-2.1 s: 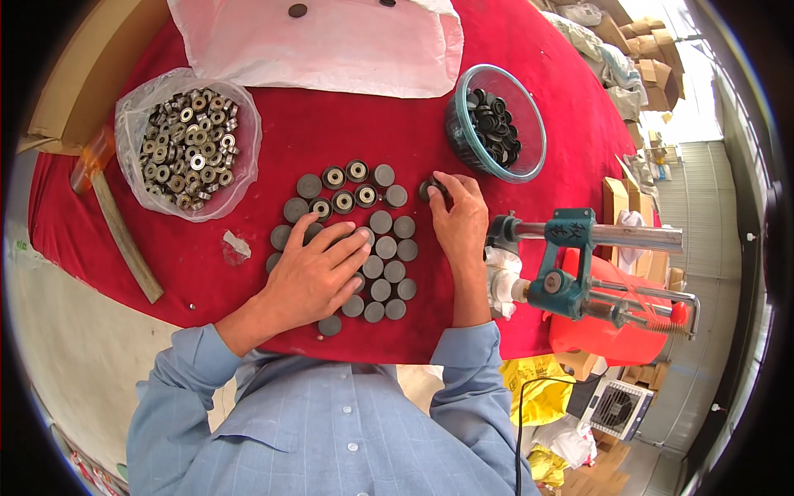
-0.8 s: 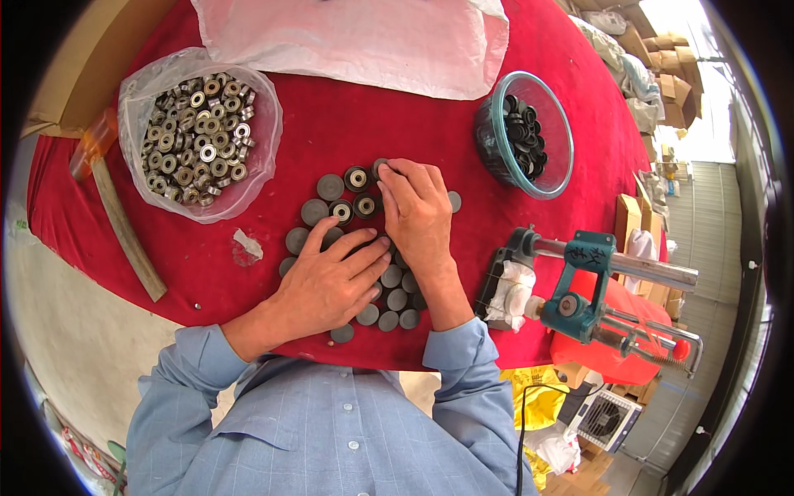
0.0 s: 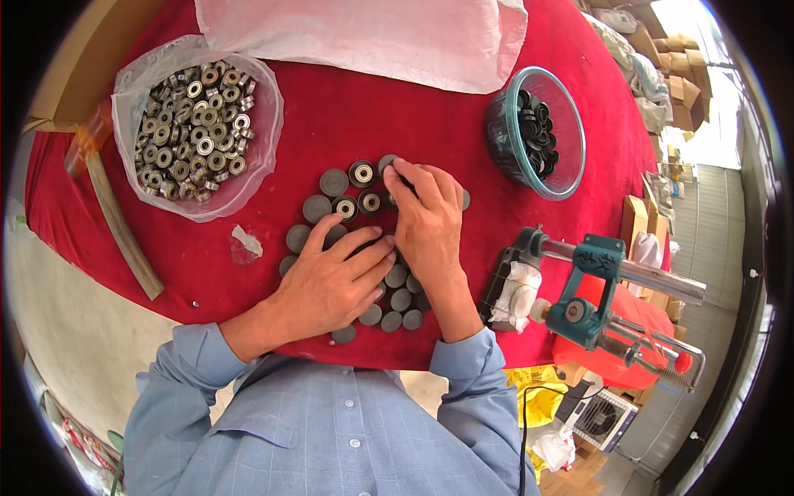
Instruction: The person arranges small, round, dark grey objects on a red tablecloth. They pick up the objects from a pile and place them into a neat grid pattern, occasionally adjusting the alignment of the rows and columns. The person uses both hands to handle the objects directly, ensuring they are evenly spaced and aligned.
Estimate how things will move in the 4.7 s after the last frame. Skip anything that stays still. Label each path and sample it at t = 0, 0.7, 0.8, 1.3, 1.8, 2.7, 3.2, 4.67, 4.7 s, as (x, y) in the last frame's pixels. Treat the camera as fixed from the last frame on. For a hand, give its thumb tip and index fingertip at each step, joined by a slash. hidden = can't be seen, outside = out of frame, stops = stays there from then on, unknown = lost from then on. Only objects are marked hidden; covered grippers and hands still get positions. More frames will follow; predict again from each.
dark grey round cap: hidden hidden hidden hidden hidden hidden (542, 126) (441, 227) (435, 224)
right hand: (401, 194)/(391, 172) (453, 177)/(453, 150) (526, 146)/(535, 121) (508, 135)/(513, 129) (509, 138)/(515, 128) (516, 118)/(521, 104) (544, 123)/(543, 105) (441, 232)/(451, 217) (434, 230)/(444, 214)

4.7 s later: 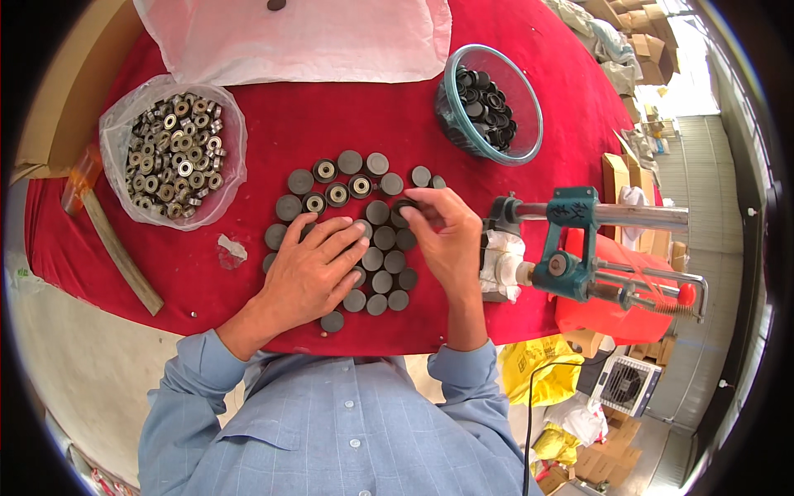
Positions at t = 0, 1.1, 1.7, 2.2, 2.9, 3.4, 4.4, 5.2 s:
dark grey round cap: (421, 176) (421, 176) (421, 176) (420, 177) (336, 191) stops
dark grey round cap: (406, 208) (362, 184) stops
dark grey round cap: (438, 182) (438, 182) (438, 182) (438, 182) (438, 182) (438, 182) (324, 169) (326, 170)
left hand: (352, 276)/(363, 246) (355, 277)/(362, 248) (353, 281)/(361, 252) (354, 276)/(363, 247) (352, 275)/(359, 253) (350, 272)/(358, 255) (353, 273)/(361, 253) (350, 277)/(357, 265)
right hand: (404, 212)/(410, 195) (372, 214)/(366, 188) (367, 224)/(362, 193) (419, 187)/(422, 165) (347, 211)/(342, 194) (364, 223)/(353, 194) (330, 185)/(325, 171) (342, 214)/(332, 174)

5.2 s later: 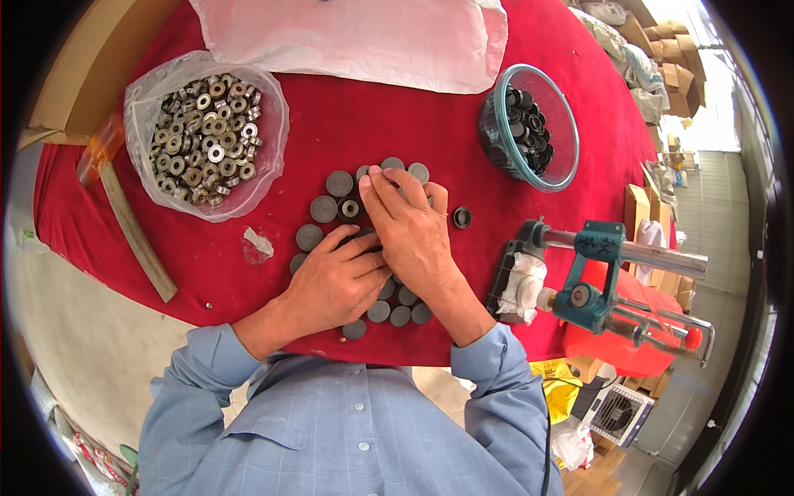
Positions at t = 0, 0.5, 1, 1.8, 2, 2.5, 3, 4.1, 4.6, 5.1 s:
dark grey round cap: (462, 217) (462, 217) (456, 215) (353, 205) stops
left hand: (375, 285)/(384, 273) (370, 282)/(377, 274) (307, 237)/(320, 220) (290, 273)/(289, 249) (293, 273)/(289, 249) (292, 273)/(289, 250) (305, 292)/(274, 227) (365, 262)/(369, 208) (299, 263)/(297, 219) (299, 234)/(296, 188)
right hand: (375, 220)/(370, 178) (367, 221)/(365, 182) (451, 219)/(459, 198) (356, 203)/(352, 195) (357, 207)/(351, 197) (366, 240)/(353, 211) (448, 256)/(480, 222) (448, 236)/(468, 208) (456, 236)/(464, 215) (454, 236)/(460, 215)

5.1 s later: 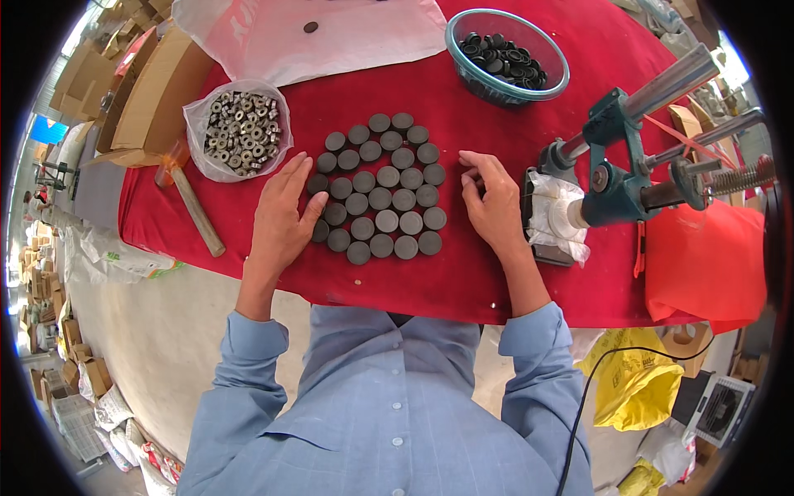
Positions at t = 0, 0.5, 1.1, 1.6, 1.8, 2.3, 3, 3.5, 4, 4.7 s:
left hand: (317, 194)/(308, 157) (309, 212)/(306, 179) (325, 222)/(322, 187) (304, 258)/(299, 223) (322, 264)/(323, 232) (320, 267)/(323, 235) (336, 286)/(338, 250) (351, 290)/(356, 254) (364, 289)/(370, 254) (383, 292)/(398, 257)
right hand: (468, 179)/(464, 155) (469, 184)/(462, 158) (466, 184)/(461, 161) (467, 187)/(461, 164) (469, 188)/(461, 164) (465, 188)/(460, 164) (462, 190)/(457, 167) stops

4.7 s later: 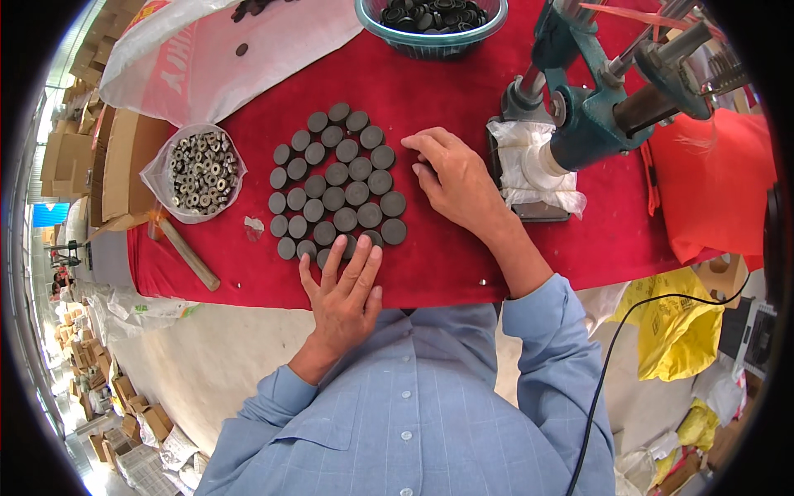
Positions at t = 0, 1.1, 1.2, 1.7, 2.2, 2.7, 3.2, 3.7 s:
left hand: (372, 287)/(375, 249) (336, 170)/(328, 126) (342, 152)/(337, 113) (345, 153)/(345, 118) (365, 162)/(363, 125) (365, 162)/(365, 123) (382, 179)/(380, 138) (322, 153)/(314, 118)

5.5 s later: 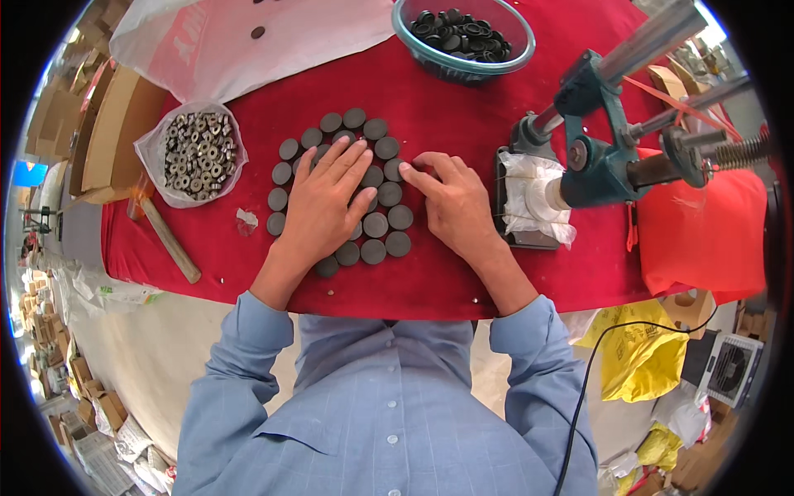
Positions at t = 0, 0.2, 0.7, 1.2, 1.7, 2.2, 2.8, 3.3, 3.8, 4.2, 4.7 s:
left hand: (366, 192)/(368, 154) (366, 191)/(368, 155) (321, 200)/(320, 159) (351, 252)/(353, 217) (373, 243)/(374, 204) (366, 266)/(368, 224) (365, 279)/(371, 243) (334, 293)/(338, 266) (337, 290)/(338, 255) (338, 276)/(339, 243) (322, 296)/(315, 262)
right hand: (432, 192)/(407, 168) (430, 187)/(418, 153) (432, 183)/(423, 150) (419, 202)/(385, 182) (426, 195)/(399, 159) (430, 193)/(413, 152) stops

